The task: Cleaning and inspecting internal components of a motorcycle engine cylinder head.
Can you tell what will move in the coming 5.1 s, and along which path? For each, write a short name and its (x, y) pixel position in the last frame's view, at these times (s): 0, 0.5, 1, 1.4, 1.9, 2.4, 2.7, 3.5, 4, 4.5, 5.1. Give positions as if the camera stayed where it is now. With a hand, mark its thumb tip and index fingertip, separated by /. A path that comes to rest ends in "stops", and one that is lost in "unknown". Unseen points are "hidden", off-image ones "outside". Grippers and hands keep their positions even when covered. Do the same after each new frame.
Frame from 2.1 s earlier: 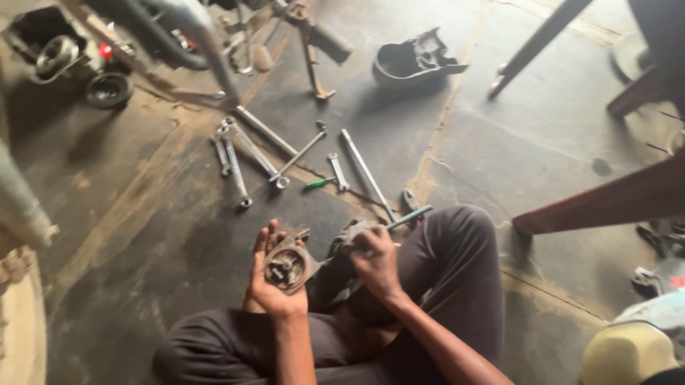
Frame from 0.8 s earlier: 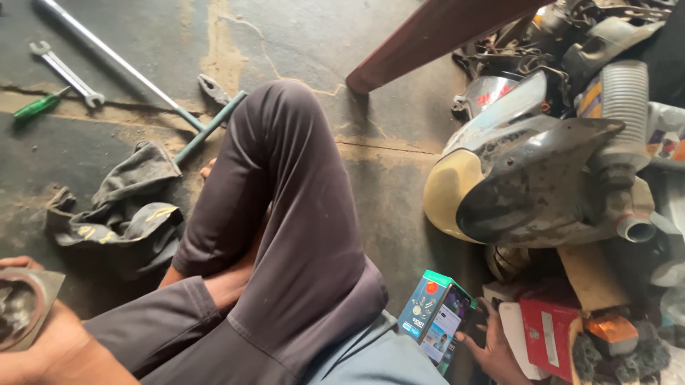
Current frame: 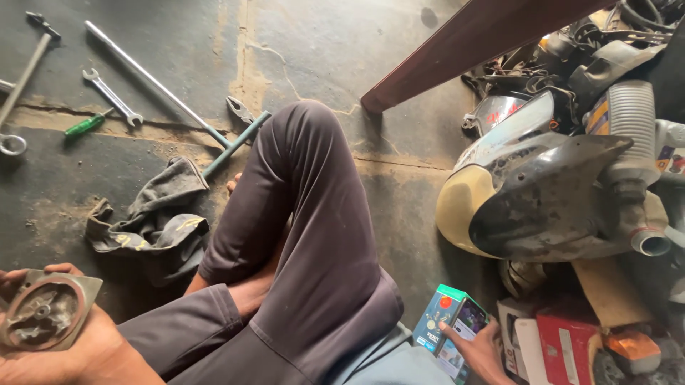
finned metal cylinder head cover: (48, 311) (52, 312) (59, 316) (57, 320) (58, 314) (62, 308) (69, 301) (84, 284) (77, 291) (69, 297) (76, 286)
grey cloth rag: (155, 222) (155, 222) (155, 222) (155, 222) (155, 222) (155, 222) (155, 222) (152, 223) (152, 243) (147, 237) (139, 237)
left hand: outside outside outside outside outside outside outside/(2, 269) outside/(33, 254) outside/(11, 267) outside outside/(24, 258)

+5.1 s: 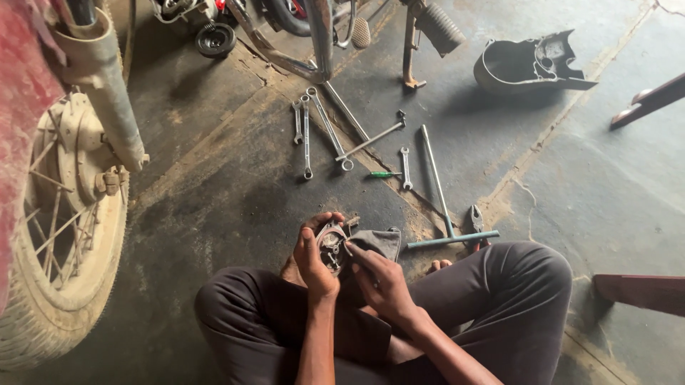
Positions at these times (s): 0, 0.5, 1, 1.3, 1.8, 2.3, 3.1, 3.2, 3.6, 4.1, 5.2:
finned metal cylinder head cover: (332, 247) (341, 245) (342, 248) (343, 252) (339, 242) (337, 244) (341, 235) (341, 235) (337, 250) (372, 265) (372, 267)
grey cloth rag: (374, 246) (373, 244) (381, 247) (383, 246) (378, 248) (377, 252) (365, 248) (364, 251) (369, 276) (381, 243) (377, 246)
left hand: (302, 230)/(325, 217) (324, 226)/(343, 218) (323, 223)/(341, 214) (337, 228)/(340, 216) (323, 225)/(331, 212) (313, 223)/(323, 207) (307, 226)/(335, 209) (307, 226)/(334, 208) (298, 229)/(326, 208) (327, 224)/(378, 237) (336, 222)/(375, 227)
right hand: (358, 268)/(351, 241) (355, 271)/(347, 252) (354, 274)/(348, 262) (352, 272)/(351, 259) (346, 283)/(340, 262) (374, 265)/(370, 252) (333, 273)/(335, 249) (332, 274)/(342, 246) (380, 283)/(386, 269) (390, 229)/(391, 201) (363, 241)/(353, 223)

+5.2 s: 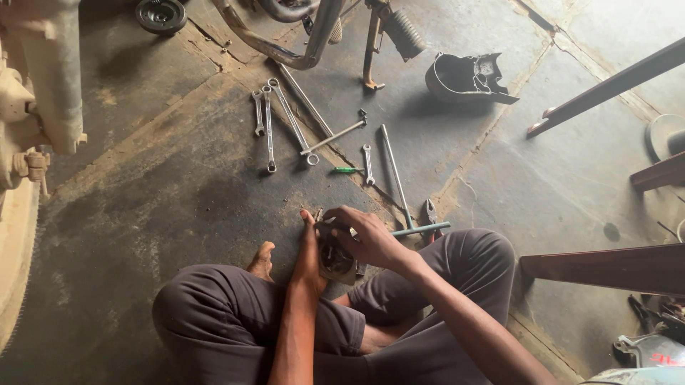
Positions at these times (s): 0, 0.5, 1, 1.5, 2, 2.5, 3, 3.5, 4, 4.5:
finned metal cylinder head cover: (336, 260) (335, 257) (331, 255) (322, 251) (315, 254) (305, 250) (293, 242) (298, 240) (301, 240) (311, 236)
grey cloth rag: (348, 237) (351, 234) (352, 241) (351, 243) (355, 240) (359, 232) (362, 237) (354, 234) (361, 238) (365, 237)
left hand: (301, 214)/(338, 220) (297, 214)/(339, 226) (300, 212)/(332, 218) (294, 210)/(315, 227) (290, 215)/(306, 229) (276, 219)/(296, 229) (261, 217)/(300, 220) (264, 216)/(286, 223) (263, 217)/(289, 211) (282, 217)/(299, 208)
right hand: (334, 233)/(324, 215) (346, 217)/(339, 210) (338, 235)/(338, 224) (349, 261)/(349, 256) (344, 244)/(338, 234) (348, 253)/(340, 242) (337, 272)/(327, 263) (348, 243)/(342, 232) (330, 275)/(328, 263) (332, 272)/(331, 258)

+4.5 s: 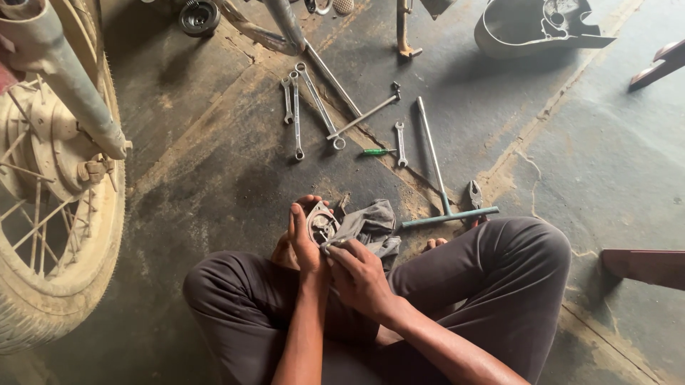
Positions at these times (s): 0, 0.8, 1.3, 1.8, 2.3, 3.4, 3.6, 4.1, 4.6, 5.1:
finned metal cylinder head cover: (322, 226) (333, 229) (344, 226) (344, 224) (336, 229) stops
grey cloth rag: (367, 227) (369, 223) (348, 250) (345, 254) (347, 253) (353, 219) stops
left hand: (290, 208)/(311, 198) (292, 214)/(322, 200) (309, 204)/(338, 198) (310, 204)/(340, 199) (311, 205)/(332, 200) (297, 204)/(323, 198) (296, 206)/(320, 200) (299, 203)/(325, 198) (300, 202)/(325, 200) (300, 203)/(321, 202)
right hand: (331, 262)/(328, 249) (322, 258)/(327, 235) (337, 250)/(335, 229) (332, 252)/(331, 233) (338, 240)/(334, 227) (338, 242)/(331, 222) (339, 243)/(332, 223) (340, 245)/(339, 215) (343, 240)/(337, 218) (347, 240)/(336, 212)

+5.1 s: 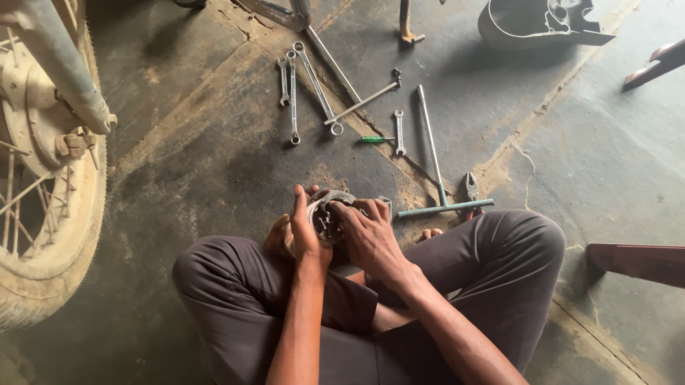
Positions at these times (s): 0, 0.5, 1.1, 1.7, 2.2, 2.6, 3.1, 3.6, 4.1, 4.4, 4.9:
finned metal cylinder head cover: (329, 220) (334, 223) (343, 229) (342, 228) (336, 226) (336, 225) (334, 220) (323, 214) (318, 219) (318, 219) (325, 222)
grey cloth rag: (351, 205) (364, 220) (363, 224) (366, 225) (368, 230) (368, 231) (369, 230) (348, 243) (316, 275) (310, 274) (329, 249)
left hand: (294, 189)/(315, 189) (304, 187)/(326, 188) (323, 188)/(341, 195) (325, 187)/(336, 197) (320, 186)/(328, 193) (317, 187)/(328, 192) (307, 191)/(316, 188) (291, 194)/(307, 188) (276, 204)/(299, 184) (270, 209)/(301, 184) (282, 202)/(316, 190)
right hand: (343, 227)/(333, 199) (356, 214)/(353, 192) (347, 210)/(347, 197) (347, 218)/(349, 208) (366, 213)/(367, 207) (351, 214)/(354, 205) (344, 258)/(352, 253) (332, 263)/(329, 253) (301, 285)/(294, 273) (303, 269)/(292, 257) (315, 265)/(304, 243)

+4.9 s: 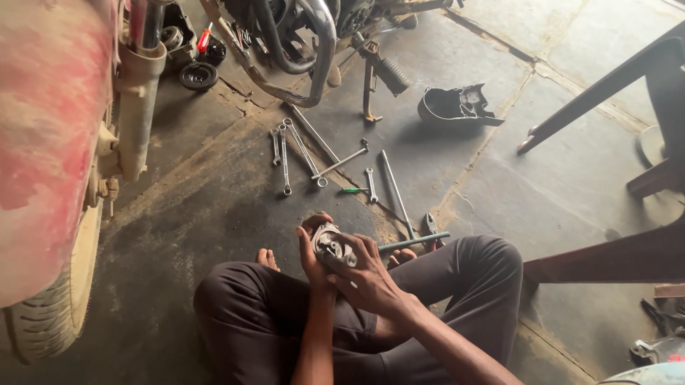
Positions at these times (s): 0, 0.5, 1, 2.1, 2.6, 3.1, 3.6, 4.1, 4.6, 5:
finned metal cylinder head cover: (331, 247) (327, 247) (321, 243) (347, 218) (347, 216) (349, 215) (351, 218) (348, 223) (344, 227) (357, 209)
grey cloth rag: (349, 258) (357, 259) (369, 246) stops
left hand: (293, 231)/(321, 220) (293, 232)/(314, 225) (282, 229)/(307, 214) (338, 224)/(345, 220) (351, 229)/(345, 216) (345, 225)/(344, 215) (339, 225)/(342, 216) (333, 223)/(335, 217) (316, 226)/(325, 227) (335, 221)/(333, 215)
right hand: (331, 281)/(322, 259) (350, 289)/(340, 266) (374, 219)/(374, 214) (365, 218)/(358, 208) (365, 219)/(359, 206) (366, 218)/(360, 205) (369, 214)/(360, 206) (368, 215)/(360, 207) (357, 232)/(351, 204) (370, 213)/(360, 203)

